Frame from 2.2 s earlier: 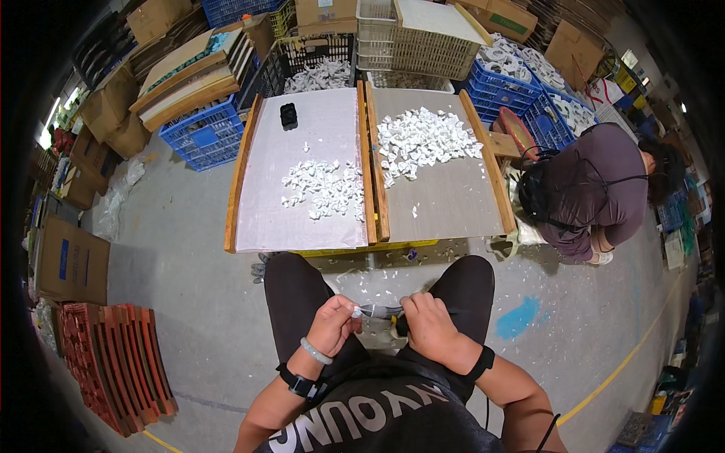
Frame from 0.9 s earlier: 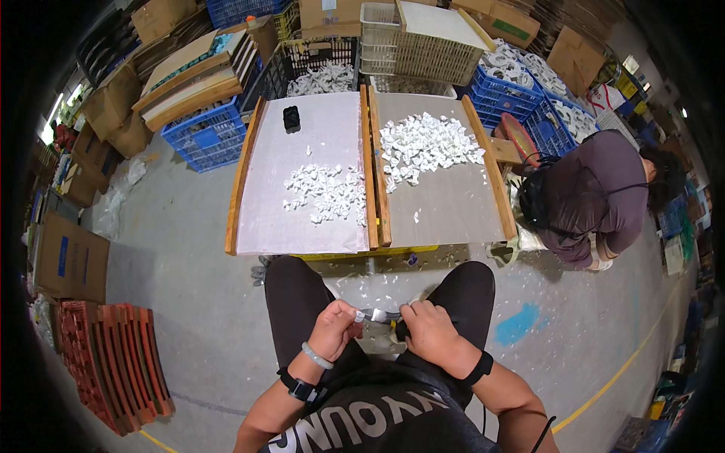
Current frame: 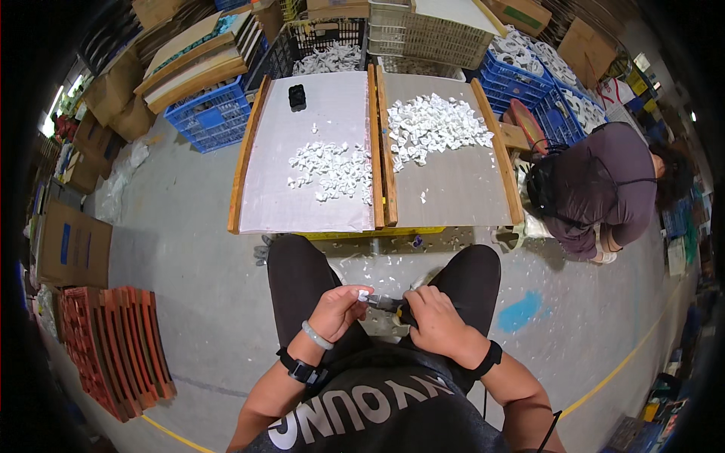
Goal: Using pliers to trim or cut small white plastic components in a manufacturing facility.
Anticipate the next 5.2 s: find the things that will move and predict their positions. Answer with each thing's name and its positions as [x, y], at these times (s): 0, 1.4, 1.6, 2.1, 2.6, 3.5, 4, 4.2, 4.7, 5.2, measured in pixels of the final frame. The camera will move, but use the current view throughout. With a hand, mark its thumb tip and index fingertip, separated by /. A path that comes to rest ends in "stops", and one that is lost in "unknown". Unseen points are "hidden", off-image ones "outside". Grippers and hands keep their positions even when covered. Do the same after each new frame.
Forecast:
left hand: [356, 289]/[370, 292] [356, 291]/[370, 296] [355, 290]/[368, 293] [354, 291]/[368, 290] [355, 290]/[368, 289] [352, 289]/[362, 284] [353, 293]/[357, 285] [349, 288]/[355, 283] [353, 283]/[361, 290] [355, 286]/[361, 296]
right hand: [416, 325]/[410, 297] [414, 324]/[413, 311] [417, 327]/[412, 308] [414, 325]/[406, 307] [417, 318]/[410, 296] [417, 325]/[408, 302] [413, 331]/[402, 313] [410, 330]/[398, 319] [414, 339]/[395, 314] [419, 324]/[403, 296]

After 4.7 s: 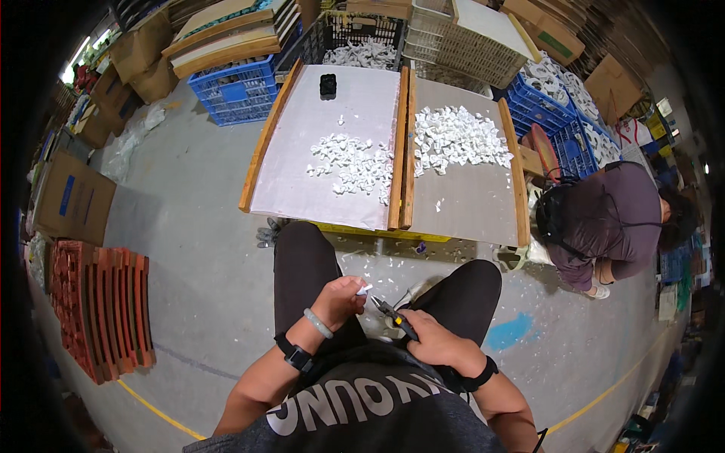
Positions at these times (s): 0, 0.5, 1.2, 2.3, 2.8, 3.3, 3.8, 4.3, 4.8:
right hand: [412, 343]/[396, 316] [420, 330]/[409, 300] [415, 318]/[405, 301] [413, 325]/[400, 302] [416, 330]/[406, 301] [413, 327]/[402, 303] [415, 328]/[405, 301] [414, 330]/[403, 304] [404, 338]/[392, 313]

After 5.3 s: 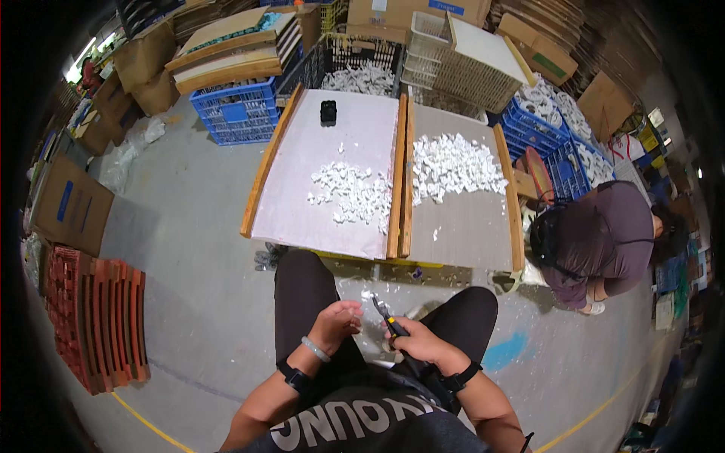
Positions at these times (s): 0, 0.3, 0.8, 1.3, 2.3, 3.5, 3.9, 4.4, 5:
black and yellow cutting pliers: [391, 320] [394, 262] [410, 286] [436, 257] [430, 229] [453, 348] [496, 409] [492, 356] [496, 380]
small white plastic component: [367, 294] [379, 234] hidden hidden hidden hidden hidden hidden hidden
left hand: [353, 312]/[360, 307] [355, 311]/[361, 307] [354, 310]/[360, 307] [349, 308]/[357, 306] [338, 308]/[347, 307] [250, 300]/[259, 296] [149, 371]/[152, 374] [174, 330]/[180, 335] [315, 298]/[317, 303]
right hand: [394, 343]/[384, 329] [394, 277]/[383, 263] [412, 306]/[399, 289] [427, 279]/[419, 268] [428, 242]/[422, 236] [448, 370]/[438, 354] [488, 430]/[486, 408] [484, 373]/[478, 353] [485, 397]/[485, 379]

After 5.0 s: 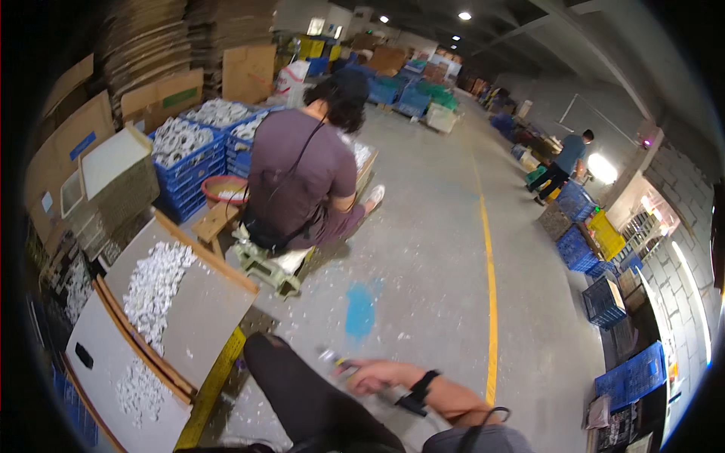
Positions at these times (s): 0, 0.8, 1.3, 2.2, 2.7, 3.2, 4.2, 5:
black and yellow cutting pliers: [343, 366] [241, 410] [259, 432] [253, 398] [259, 392] [250, 379] hidden hidden
left hand: outside outside outside/[224, 448] outside outside outside outside outside
right hand: [353, 384]/[339, 374] [262, 428]/[250, 424] [284, 442]/[272, 444] [255, 410]/[249, 404] [266, 408]/[258, 403] [261, 392]/[252, 390] [267, 369]/[256, 366] [279, 365]/[268, 364]

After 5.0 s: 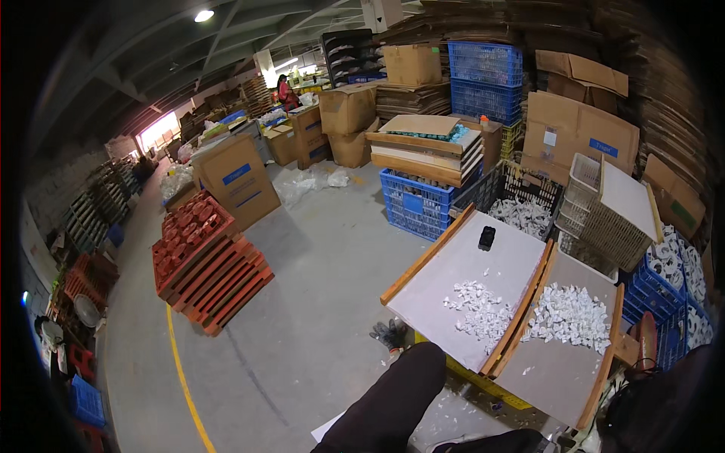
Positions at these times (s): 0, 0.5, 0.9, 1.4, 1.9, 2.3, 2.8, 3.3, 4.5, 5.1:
black and yellow cutting pliers: hidden hidden hidden hidden hidden outside hidden hidden [499, 449] [471, 433]
small white plastic component: hidden hidden hidden hidden hidden hidden hidden [289, 407] [417, 405] [426, 408]
left hand: [256, 423]/[266, 426] [264, 434]/[274, 438] [259, 437]/[269, 441] [261, 441]/[271, 446] [254, 441]/[265, 446] [264, 429]/[269, 440] [256, 414]/[256, 424] [286, 389]/[291, 400] [417, 399]/[425, 399] [421, 403]/[430, 403]

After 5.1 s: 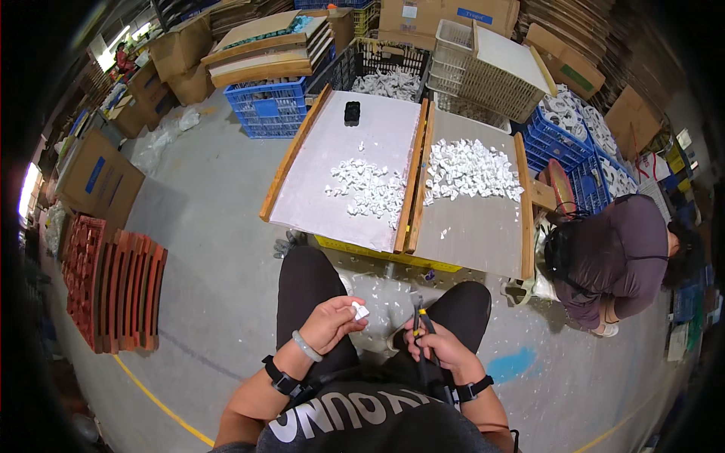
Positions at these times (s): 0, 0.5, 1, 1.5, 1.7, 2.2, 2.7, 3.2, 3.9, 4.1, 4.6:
black and yellow cutting pliers: [420, 317] [387, 333] [396, 331] hidden hidden hidden hidden hidden hidden hidden [406, 331]
small white plastic component: [360, 310] [361, 301] [371, 301] hidden hidden hidden hidden hidden hidden hidden [382, 305]
left hand: [353, 308]/[362, 303] [356, 300]/[364, 296] [365, 300]/[372, 296] [377, 303]/[382, 306] [374, 300]/[382, 301] [375, 296]/[382, 300] [384, 296]/[391, 299] [385, 294]/[392, 296] [383, 294]/[390, 297] [386, 294]/[393, 295] [376, 301]/[385, 300]
right hand: [418, 344]/[405, 328] [392, 359]/[384, 343] [402, 354]/[393, 341] [405, 348]/[404, 345] [402, 345]/[405, 339] [402, 338]/[407, 337] [407, 340]/[408, 338] [398, 341]/[396, 334] [394, 331]/[392, 326] [393, 328]/[392, 324] [403, 343]/[400, 334]

